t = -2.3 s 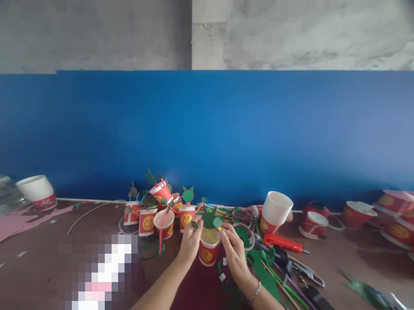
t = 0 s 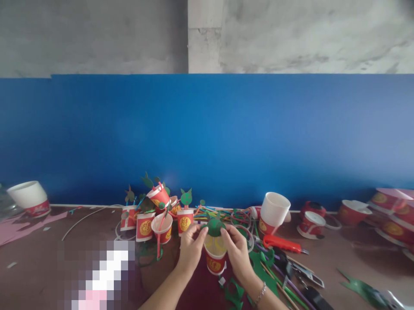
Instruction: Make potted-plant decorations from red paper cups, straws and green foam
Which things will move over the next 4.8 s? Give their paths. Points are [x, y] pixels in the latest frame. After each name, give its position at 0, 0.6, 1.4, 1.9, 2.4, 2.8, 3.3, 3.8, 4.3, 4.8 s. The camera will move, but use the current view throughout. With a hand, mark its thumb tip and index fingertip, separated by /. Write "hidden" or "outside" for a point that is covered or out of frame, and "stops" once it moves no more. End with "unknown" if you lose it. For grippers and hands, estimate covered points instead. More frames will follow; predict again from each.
red paper cup with yellow straws and green foam leaves: [215, 254] [216, 255] [217, 260] [219, 243] [216, 244] [216, 243] [216, 259] [212, 254] [220, 259] [220, 257]
left hand: [208, 227]/[210, 230] [209, 228]/[210, 232] [209, 229]/[211, 233] [226, 250]/[215, 222] [220, 243]/[216, 229] [204, 230]/[205, 220] [207, 229]/[207, 230] [202, 227]/[204, 224] [212, 238]/[214, 232] [211, 233]/[213, 230]
right hand: [221, 229]/[220, 233] [221, 228]/[221, 233] [222, 226]/[222, 232] [229, 222]/[226, 221] [228, 223]/[228, 228] [230, 221]/[228, 224] [220, 227]/[220, 231] [225, 225]/[226, 220] [217, 231]/[217, 234] [220, 228]/[219, 233]

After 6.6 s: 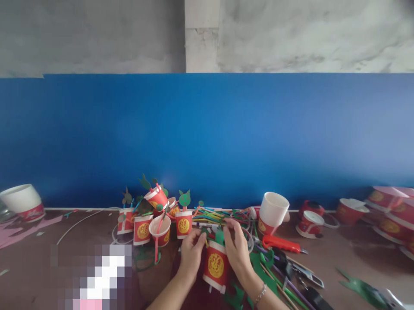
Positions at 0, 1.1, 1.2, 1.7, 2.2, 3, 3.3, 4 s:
red paper cup with yellow straws and green foam leaves: [217, 263] [208, 243] [210, 241] [210, 243] [210, 244] [213, 252] [214, 257] [203, 239]
left hand: [206, 233]/[205, 241] [193, 226]/[193, 231] [194, 227]/[195, 231] [199, 227]/[200, 228] [201, 228]/[202, 228] [207, 238]/[208, 236] [207, 244]/[210, 238] [190, 227]/[190, 225]
right hand: [225, 228]/[222, 224] [204, 249]/[210, 230] [205, 251]/[212, 226] [207, 256]/[210, 225] [206, 257]/[208, 228] [222, 243]/[218, 229] [223, 247]/[216, 234] [203, 263]/[213, 226]

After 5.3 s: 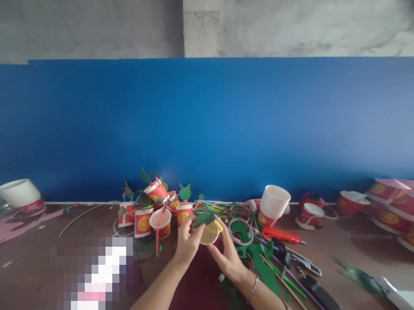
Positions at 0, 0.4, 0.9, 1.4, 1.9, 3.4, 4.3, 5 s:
red paper cup with yellow straws and green foam leaves: [209, 232] [210, 233] [211, 235] [211, 238] [212, 236] [210, 238] [216, 248] [210, 249]
left hand: [204, 224]/[203, 222] [207, 224]/[205, 222] [208, 227]/[207, 223] [205, 224]/[203, 215] [203, 220]/[202, 218] [205, 221]/[203, 219] [209, 230]/[210, 234] [200, 220]/[197, 216]
right hand: [210, 245]/[215, 218] [209, 244]/[217, 217] [211, 243]/[217, 221] [212, 241]/[220, 220] [213, 238]/[221, 219] [217, 226]/[215, 220] [225, 220]/[222, 220] [219, 228]/[220, 217]

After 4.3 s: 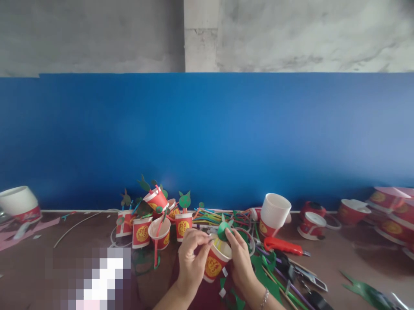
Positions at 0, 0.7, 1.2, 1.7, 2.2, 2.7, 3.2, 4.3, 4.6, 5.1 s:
red paper cup with yellow straws and green foam leaves: [216, 259] [210, 261] [212, 259] [215, 257] [217, 259] [219, 258] [220, 264] [219, 259] [216, 262] [218, 270]
left hand: [209, 240]/[210, 244] [200, 229]/[196, 225] [203, 229]/[207, 228] [204, 229]/[208, 223] [205, 233]/[208, 221] [204, 230]/[204, 217] [211, 236]/[215, 225] [211, 235]/[209, 232] [214, 237]/[214, 236] [216, 241]/[217, 235]
right hand: [225, 229]/[222, 229] [219, 237]/[220, 226] [224, 235]/[223, 226] [226, 233]/[223, 225] [226, 231]/[224, 222] [225, 229]/[223, 220] [222, 234]/[218, 221] [222, 239]/[221, 232] [217, 239]/[217, 239] [217, 233]/[218, 236]

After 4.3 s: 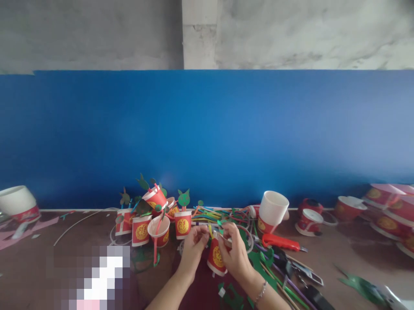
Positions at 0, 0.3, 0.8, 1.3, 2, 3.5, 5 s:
red paper cup with yellow straws and green foam leaves: [218, 256] [215, 259] [217, 266] [217, 269] [217, 275] [210, 242] [215, 246]
left hand: [210, 233]/[208, 229] [213, 235]/[213, 234] [215, 238]/[216, 233] [216, 239]/[218, 235] [217, 241]/[219, 240] unknown
right hand: [221, 236]/[220, 229] [216, 236]/[216, 237] [216, 230]/[217, 233] [220, 233]/[221, 234] [218, 234]/[219, 235] [216, 247]/[212, 251] [224, 230]/[222, 229]

